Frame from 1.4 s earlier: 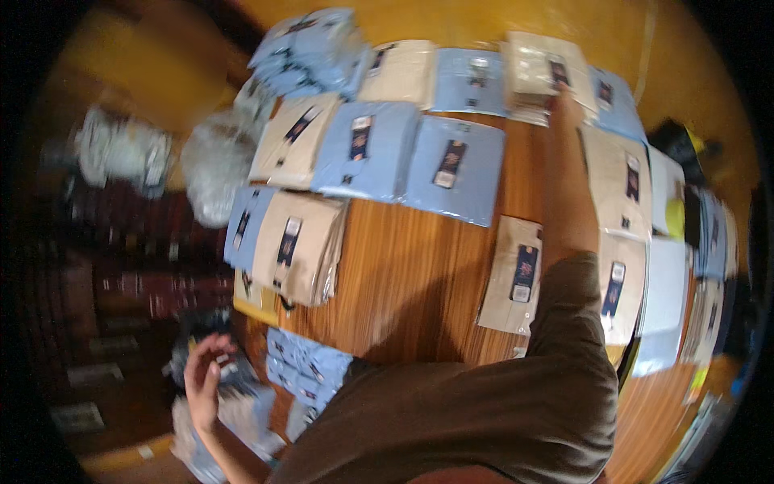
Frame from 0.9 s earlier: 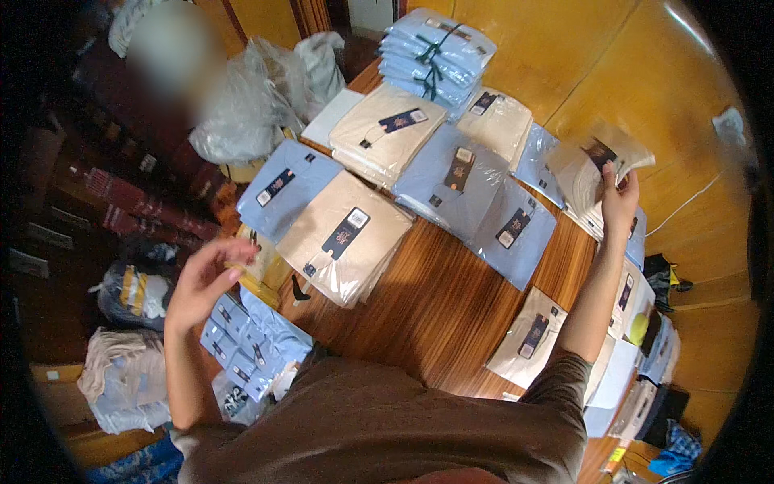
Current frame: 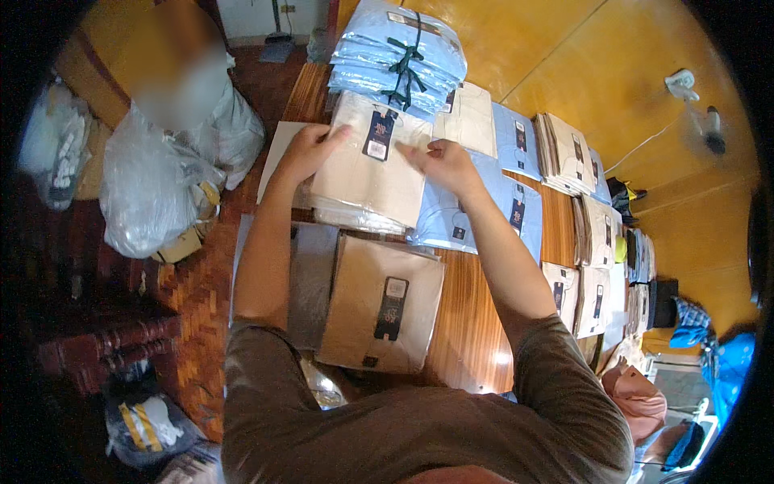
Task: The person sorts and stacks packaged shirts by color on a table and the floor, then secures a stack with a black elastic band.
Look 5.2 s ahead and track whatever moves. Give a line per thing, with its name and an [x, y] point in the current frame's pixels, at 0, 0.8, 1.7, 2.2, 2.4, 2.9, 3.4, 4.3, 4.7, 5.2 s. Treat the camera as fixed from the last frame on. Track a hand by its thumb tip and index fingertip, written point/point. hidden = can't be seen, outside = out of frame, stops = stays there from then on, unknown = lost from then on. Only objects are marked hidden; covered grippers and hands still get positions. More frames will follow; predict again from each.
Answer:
cream packaged shirt: [374, 155] [350, 159] hidden hidden hidden hidden hidden hidden hidden hidden
stack of cream packaged shirts: [366, 194] [349, 172] [332, 156] [494, 344] [510, 381] [500, 370] [497, 341] [508, 339] stops
black elastic band: hidden hidden hidden hidden hidden hidden hidden [221, 339] [228, 338] [231, 365]
left hand: [340, 130]/[333, 136] [309, 153]/[315, 164] [300, 174]/[284, 154] [454, 407]/[452, 376] [472, 415]/[480, 369] [472, 398]/[468, 362] [483, 335]/[469, 326] [210, 352]/[206, 348] [220, 341]/[218, 341] [212, 362]/[215, 357]
right hand: [411, 142]/[430, 155] [383, 166]/[414, 172] [354, 147]/[361, 133] [505, 390]/[519, 342] [518, 396]/[520, 361] [516, 381]/[517, 352] [524, 325]/[505, 322] [557, 352]/[550, 352] [571, 370]/[565, 369] [560, 354]/[563, 351]

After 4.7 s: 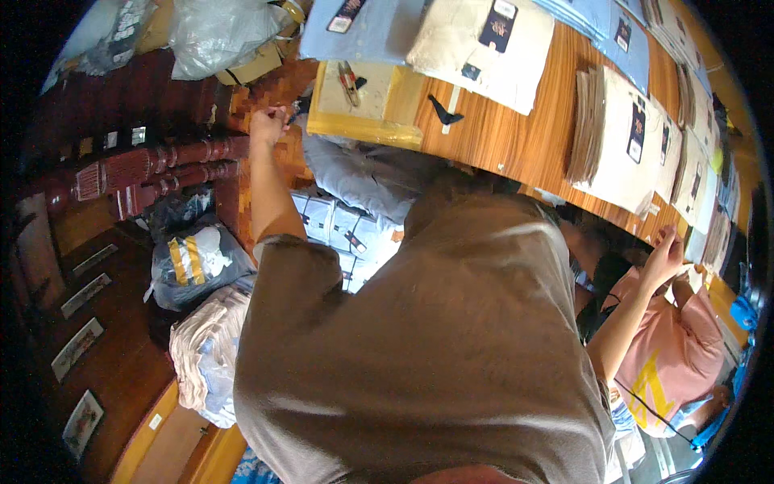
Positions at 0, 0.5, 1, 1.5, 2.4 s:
stack of cream packaged shirts: [617, 139] [617, 139] [617, 139] [617, 139] [613, 187]
black elastic band: [296, 108] [292, 98] [736, 292] [634, 131] [579, 214]
left hand: [286, 108]/[284, 112] [270, 89]/[276, 87] unknown
right hand: [673, 225]/[665, 226] [672, 182]/[673, 186] [636, 320]/[635, 267] [672, 168]/[663, 174] [610, 241]/[623, 211]

